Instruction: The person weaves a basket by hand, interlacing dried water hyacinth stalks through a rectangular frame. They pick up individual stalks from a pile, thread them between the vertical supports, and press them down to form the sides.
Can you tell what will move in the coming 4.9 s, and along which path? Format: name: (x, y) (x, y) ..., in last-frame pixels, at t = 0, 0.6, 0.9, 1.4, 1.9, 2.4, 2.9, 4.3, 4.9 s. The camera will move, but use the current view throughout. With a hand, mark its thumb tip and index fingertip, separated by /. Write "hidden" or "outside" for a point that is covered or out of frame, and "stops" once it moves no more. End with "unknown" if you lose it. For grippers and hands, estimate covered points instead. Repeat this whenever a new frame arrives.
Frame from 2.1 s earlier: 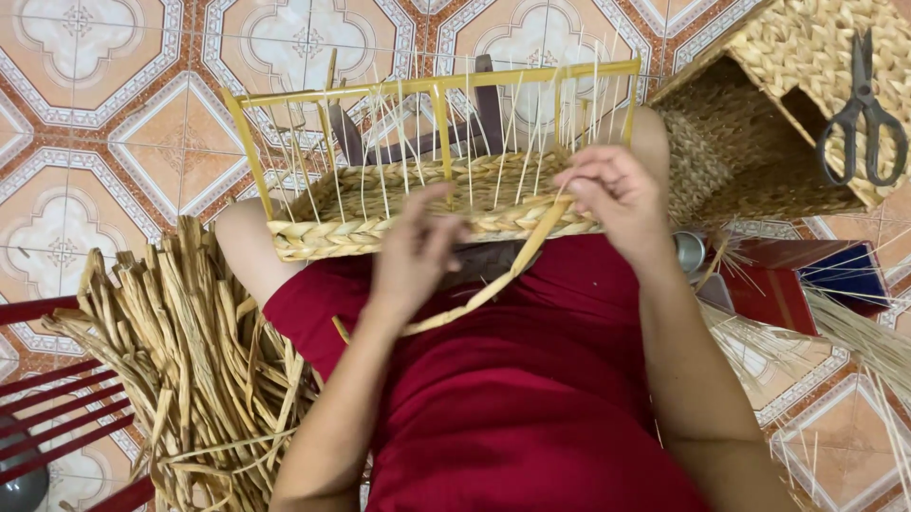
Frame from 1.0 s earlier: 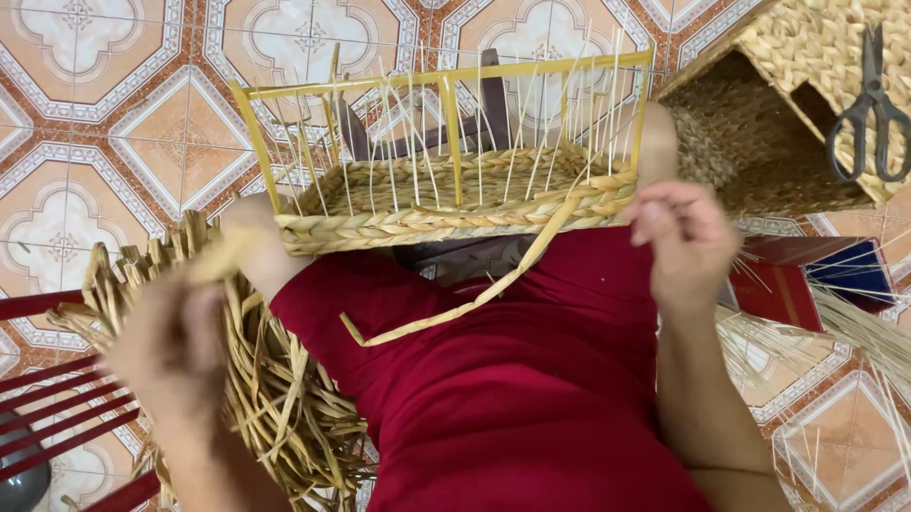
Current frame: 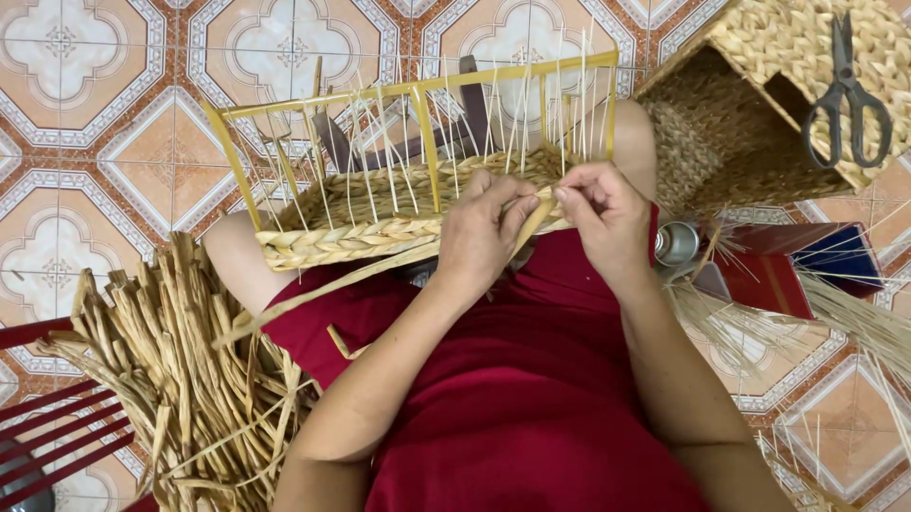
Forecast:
dried hyacinth stalk with bent tip: (532, 223) (502, 281) (535, 215) (505, 186) (454, 191) (360, 193) (334, 234) (395, 310) (352, 357)
long dried hyacinth stalk: (373, 269) (375, 266) (372, 284) (324, 312) (343, 341) (335, 361) (347, 298) (354, 164) (340, 161)
left hand: (537, 202)/(533, 191) (534, 208)/(530, 193) (527, 255)/(526, 194) (502, 208)/(481, 187) (520, 167)/(528, 161) (478, 211)/(464, 190) (477, 228)/(490, 194) (447, 197)/(466, 196) (475, 231)/(412, 163)
right hand: (563, 192)/(566, 184) (554, 203)/(559, 197) (545, 173)/(552, 169) (524, 198)/(525, 183) (549, 186)/(544, 177) (536, 196)/(530, 185) (528, 195)/(525, 181) (516, 189)/(510, 179) (519, 200)/(502, 187)

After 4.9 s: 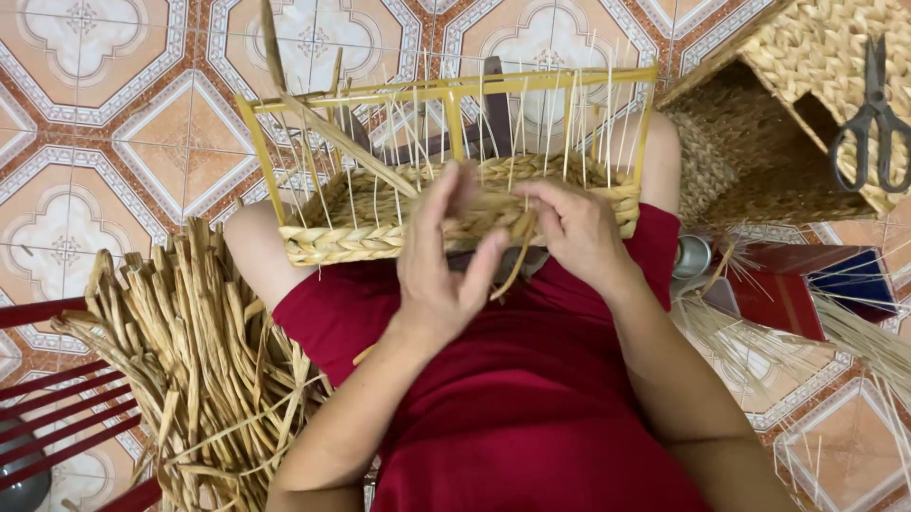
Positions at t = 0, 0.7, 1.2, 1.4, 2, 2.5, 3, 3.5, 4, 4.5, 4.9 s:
dried hyacinth stalk with bent tip: (364, 354) (451, 295) (451, 297) (431, 323) (482, 186) (473, 86) (411, 159) (347, 232) (333, 217) (346, 255) (364, 210)
long dried hyacinth stalk: (359, 155) (393, 241) (383, 233) (359, 237) (316, 256) (358, 297) (365, 318) (366, 300) (367, 151) (411, 78) (322, 293)
left hand: (498, 234)/(440, 162) (420, 267)/(380, 257) (333, 247)/(301, 242) (513, 250)/(461, 258) (503, 231)/(469, 213) (505, 189)/(505, 191) (476, 227)/(485, 198) (477, 257)/(490, 194) (489, 207)/(474, 200) (480, 175)/(497, 179) (440, 227)/(425, 210)
right hand: (537, 203)/(520, 189) (528, 194)/(531, 189) (531, 192)/(534, 173) (556, 180)/(553, 164) (516, 201)/(520, 194) (531, 191)/(524, 182) (514, 202)/(501, 190) (538, 176)/(531, 172) (497, 197)/(499, 190) (504, 188)/(493, 179) (493, 193)/(495, 189)

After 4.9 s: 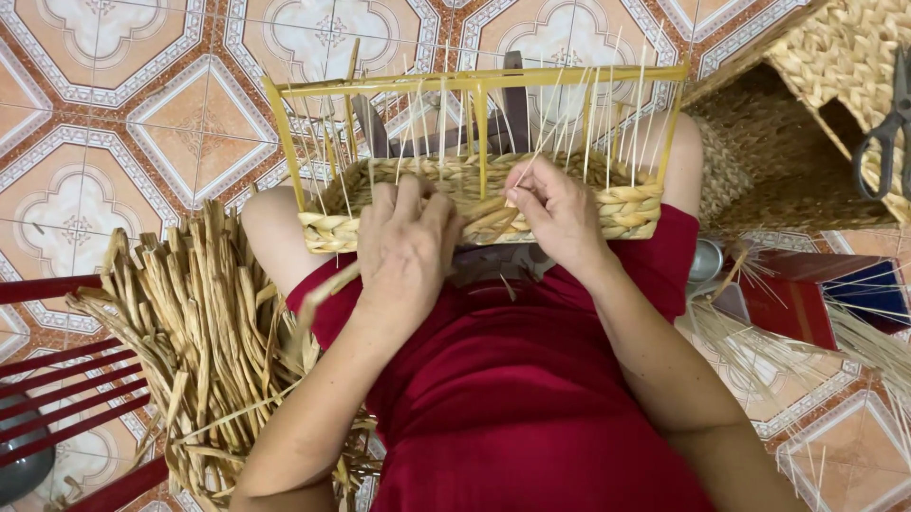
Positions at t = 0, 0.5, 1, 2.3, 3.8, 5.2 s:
partly woven basket with yellow frame: (480, 162) (479, 167) (478, 166) (484, 161) (492, 149) (491, 141)
dried hyacinth stalk with bent tip: (380, 201) (399, 153) (419, 102) (359, 206) (345, 215) (345, 215)
long dried hyacinth stalk: (335, 283) (337, 258) (297, 235) (351, 236) (344, 251) (344, 251)
wide dried hyacinth stalk: hidden hidden hidden hidden (180, 231) (423, 193)
left hand: (459, 222)/(445, 204) (487, 235)/(463, 208) (500, 232)/(487, 220) (286, 201)/(277, 189) (174, 276)/(170, 283) (166, 321)/(159, 314)
right hand: (512, 191)/(514, 187) (525, 186)/(524, 184) (499, 192)/(505, 184) (677, 162)/(689, 138) (669, 135)/(664, 111) (598, 151)/(595, 146)

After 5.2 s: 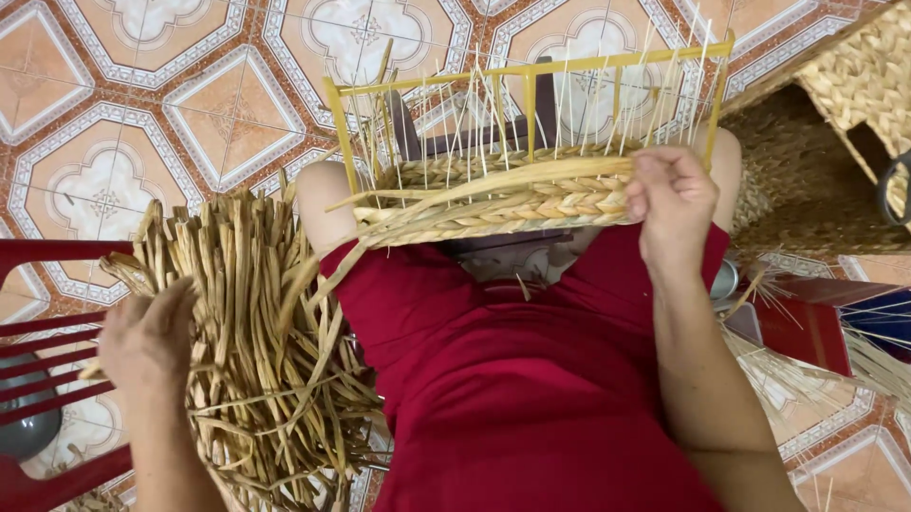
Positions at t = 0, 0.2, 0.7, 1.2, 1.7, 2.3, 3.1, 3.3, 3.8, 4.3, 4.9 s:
dried hyacinth stalk with bent tip: (391, 195) (391, 195) (391, 195) (360, 200) (396, 195) (406, 191) (419, 182) (410, 190) (388, 188) (414, 197) (404, 233)
wide dried hyacinth stalk: (455, 193) (456, 194) (348, 230) (437, 274) (464, 283) (399, 258) (393, 258) (487, 205) (395, 119) (456, 134) (327, 219)
left hand: (195, 298)/(188, 290) (199, 318)/(189, 315) (450, 247)/(443, 200) (482, 196)/(484, 163) (519, 197)/(519, 179) (515, 188)/(508, 186) (507, 239)/(513, 184) (479, 221)/(483, 197) (502, 192)/(494, 187) (538, 211)/(536, 204) (496, 239)/(492, 210)
right hand: (631, 165)/(629, 160) (635, 163)/(635, 148) (535, 211)/(533, 198) (497, 240)/(493, 220) (552, 195)/(544, 179) (544, 183)/(545, 170) (550, 187)/(546, 169) (542, 190)/(536, 168) (515, 192)/(519, 178) (528, 185)/(521, 176) (524, 181)/(522, 167)

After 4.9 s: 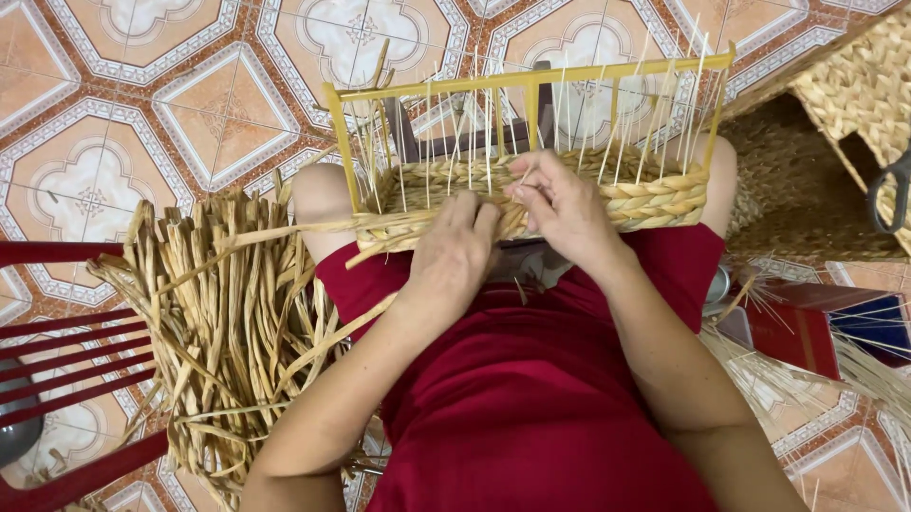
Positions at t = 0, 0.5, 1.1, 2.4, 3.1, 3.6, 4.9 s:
dried hyacinth stalk with bent tip: (399, 240) (426, 256) (456, 273) hidden (443, 145) hidden hidden
wide dried hyacinth stalk: (320, 226) (299, 201) (370, 145) (315, 229) (460, 76) (313, 205) (338, 162)
left hand: (492, 246)/(489, 217) (475, 199)/(459, 184) (478, 168)/(487, 172) (452, 227)/(444, 207) (465, 185)/(469, 190) (456, 227)/(444, 194) (435, 204)/(428, 196)
right hand: (520, 186)/(519, 172) (487, 209)/(492, 197) (513, 185)/(510, 175) (477, 218)/(472, 187) (494, 188)/(494, 178) (485, 202)/(471, 193) (459, 196)/(464, 190)

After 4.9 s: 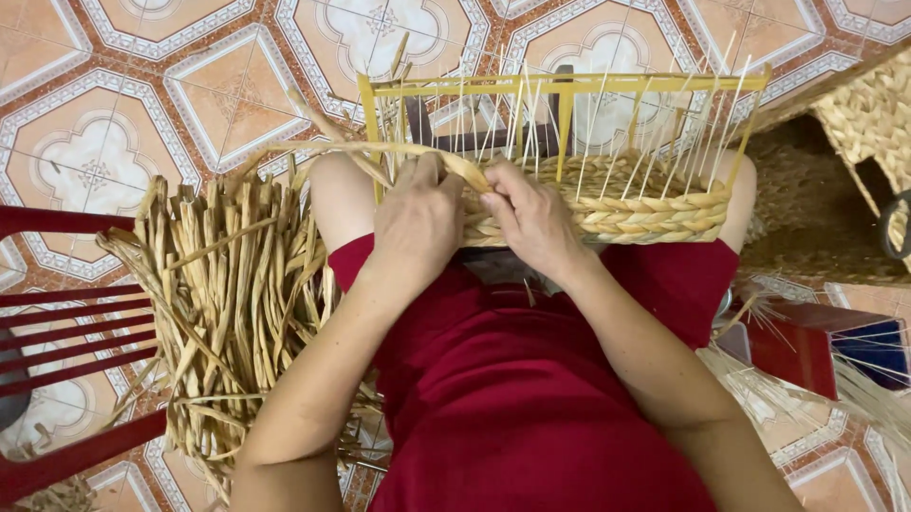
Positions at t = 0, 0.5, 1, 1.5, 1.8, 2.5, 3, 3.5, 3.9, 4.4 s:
dried hyacinth stalk with bent tip: hidden (463, 264) (470, 265) (468, 262) (461, 210) (447, 148) hidden hidden hidden hidden
wide dried hyacinth stalk: (370, 146) (377, 114) (332, 233) (345, 266) (309, 264) (444, 80) (429, 96) (304, 236) (329, 214) (307, 150)
left hand: (462, 198)/(456, 189) (456, 164)/(465, 177) (439, 222)/(418, 191) (487, 254)/(443, 221) (442, 227)/(435, 205) (441, 190)/(440, 168) (447, 192)/(456, 205) (417, 220)/(407, 203) (418, 235)/(436, 188) (432, 210)/(408, 196)
right hand: (485, 193)/(491, 187) (495, 186)/(495, 178) (477, 198)/(478, 190) (485, 193)/(490, 180) (471, 215)/(469, 189) (467, 191)/(476, 190) (477, 189)/(475, 183) (462, 194)/(464, 188) (482, 178)/(481, 179) (443, 190)/(451, 190)

